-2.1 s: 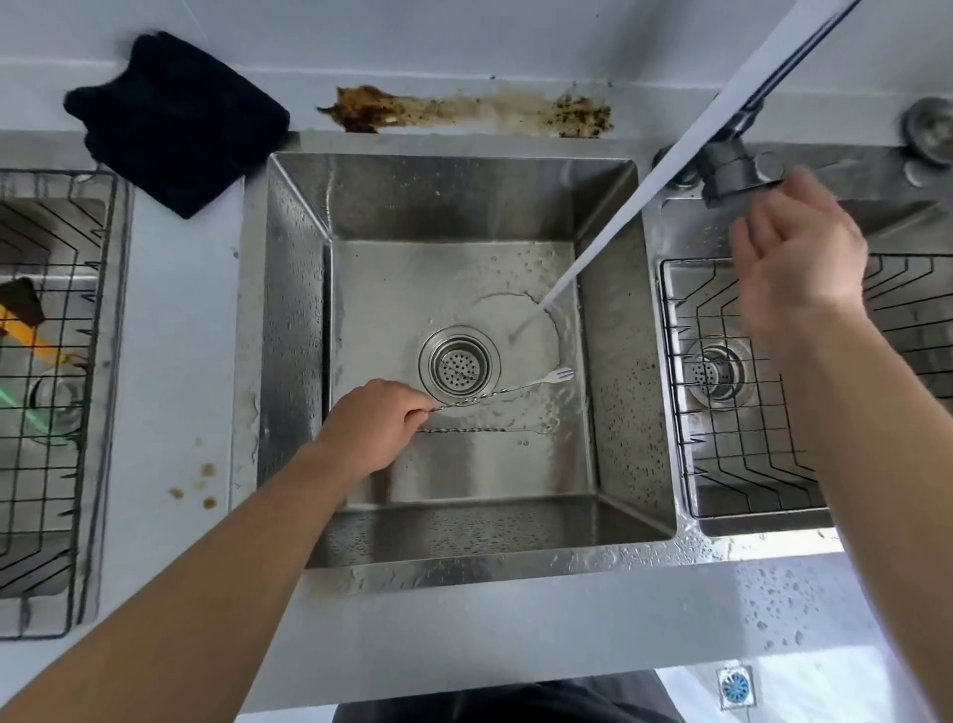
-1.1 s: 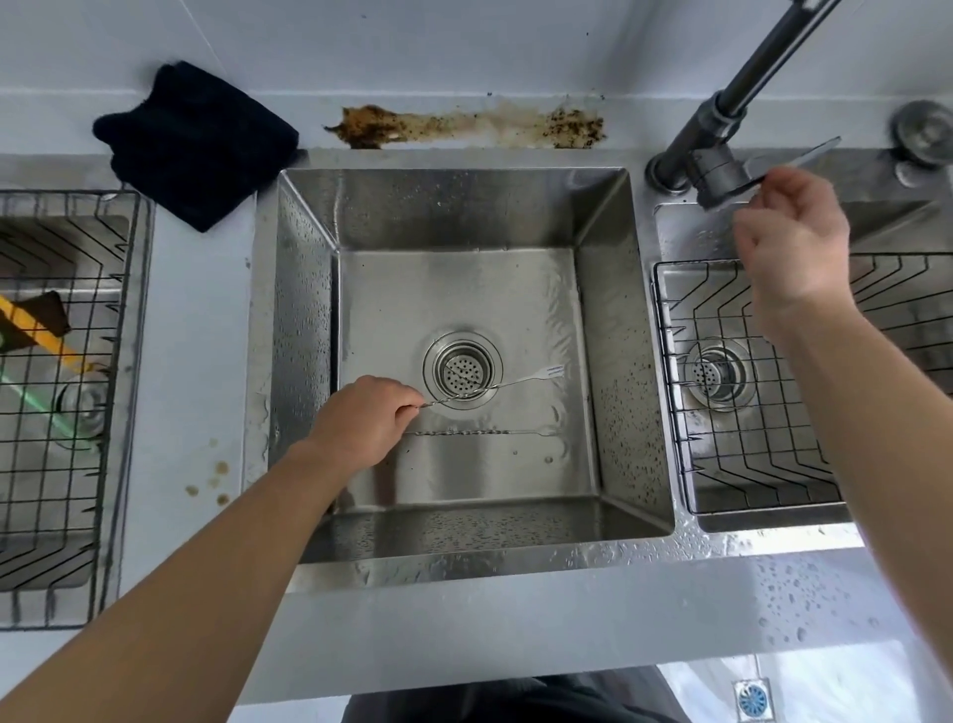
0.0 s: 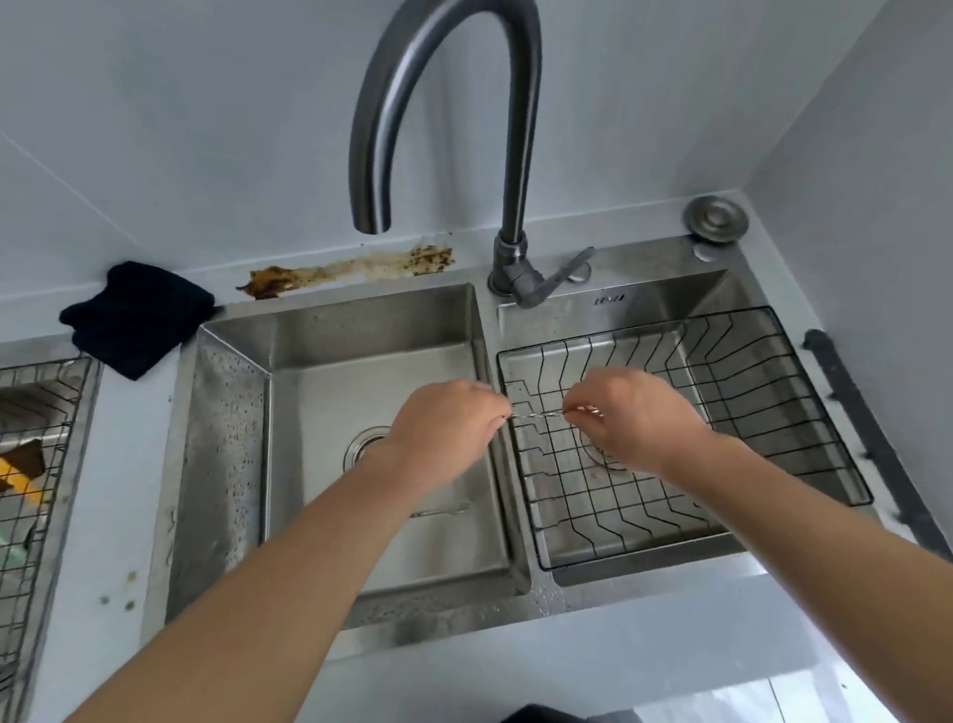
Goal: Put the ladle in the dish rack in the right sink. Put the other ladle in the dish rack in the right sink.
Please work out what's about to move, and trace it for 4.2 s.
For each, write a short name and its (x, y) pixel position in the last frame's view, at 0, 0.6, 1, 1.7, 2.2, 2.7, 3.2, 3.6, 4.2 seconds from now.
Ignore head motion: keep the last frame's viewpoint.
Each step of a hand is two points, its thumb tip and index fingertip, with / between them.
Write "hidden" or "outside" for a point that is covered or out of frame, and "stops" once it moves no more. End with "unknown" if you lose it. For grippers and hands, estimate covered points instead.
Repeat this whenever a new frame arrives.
twisted metal ladle with fork end: (536, 414) (636, 398) (629, 403) stops
left hand: (498, 405)/(498, 419) (606, 396)/(607, 404) (599, 414)/(603, 426) (606, 413)/(603, 426) (612, 415)/(608, 414) (572, 428)/(571, 419) (306, 465)/(312, 468) (303, 490)/(310, 491) (335, 521)/(343, 526)
right hand: (567, 406)/(565, 411) (674, 399)/(674, 397) (674, 405)/(656, 395) (667, 395)/(644, 388) (658, 399)/(644, 389) (617, 389)/(612, 373) (453, 430)/(444, 422) (391, 459)/(389, 455) (420, 515)/(407, 519)

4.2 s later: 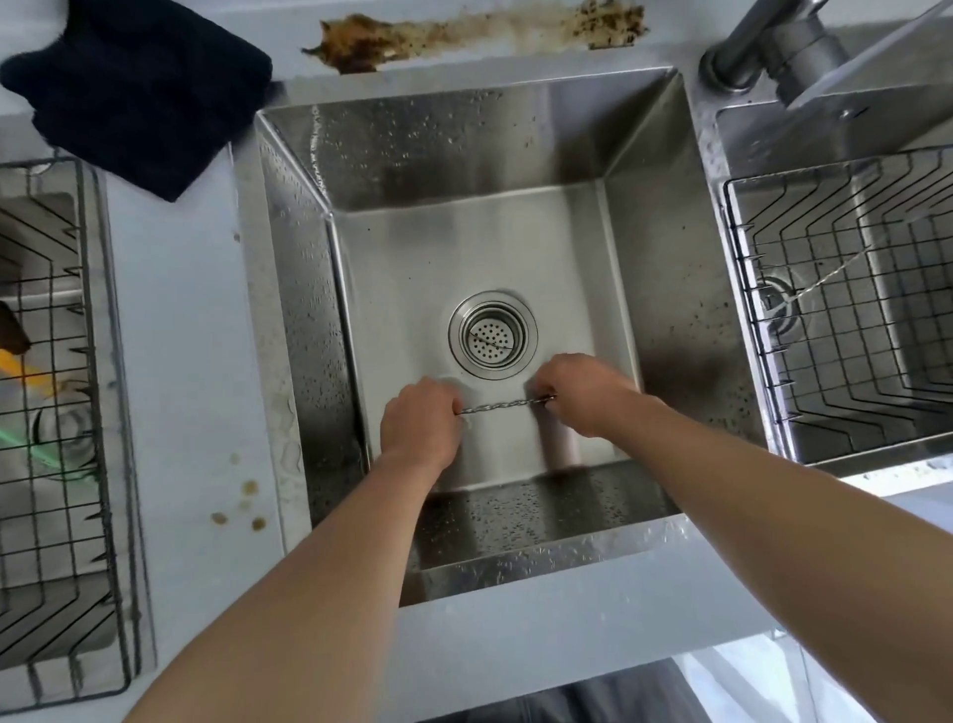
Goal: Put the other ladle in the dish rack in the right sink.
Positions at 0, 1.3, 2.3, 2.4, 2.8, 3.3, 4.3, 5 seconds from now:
twisted metal ladle with fork end: (822, 279) (822, 279) (822, 279) (822, 279) (822, 279) (822, 279) (822, 268) (791, 279)
twisted metal ladle with fork end: (502, 404) (532, 388) (930, 307) (952, 310) (936, 332) (872, 350) (881, 346) (881, 346)
left hand: (453, 407)/(462, 413) (464, 395)/(466, 397) (844, 311)/(847, 314) (877, 308)/(871, 315) (888, 329)/(875, 345) (821, 356)/(822, 364) (822, 309)/(814, 311) (783, 294)/(774, 300)
right hand: (557, 399)/(536, 404) (616, 365)/(593, 360) outside outside outside (925, 333)/(898, 336) (935, 274)/(913, 276) (902, 243)/(874, 242)

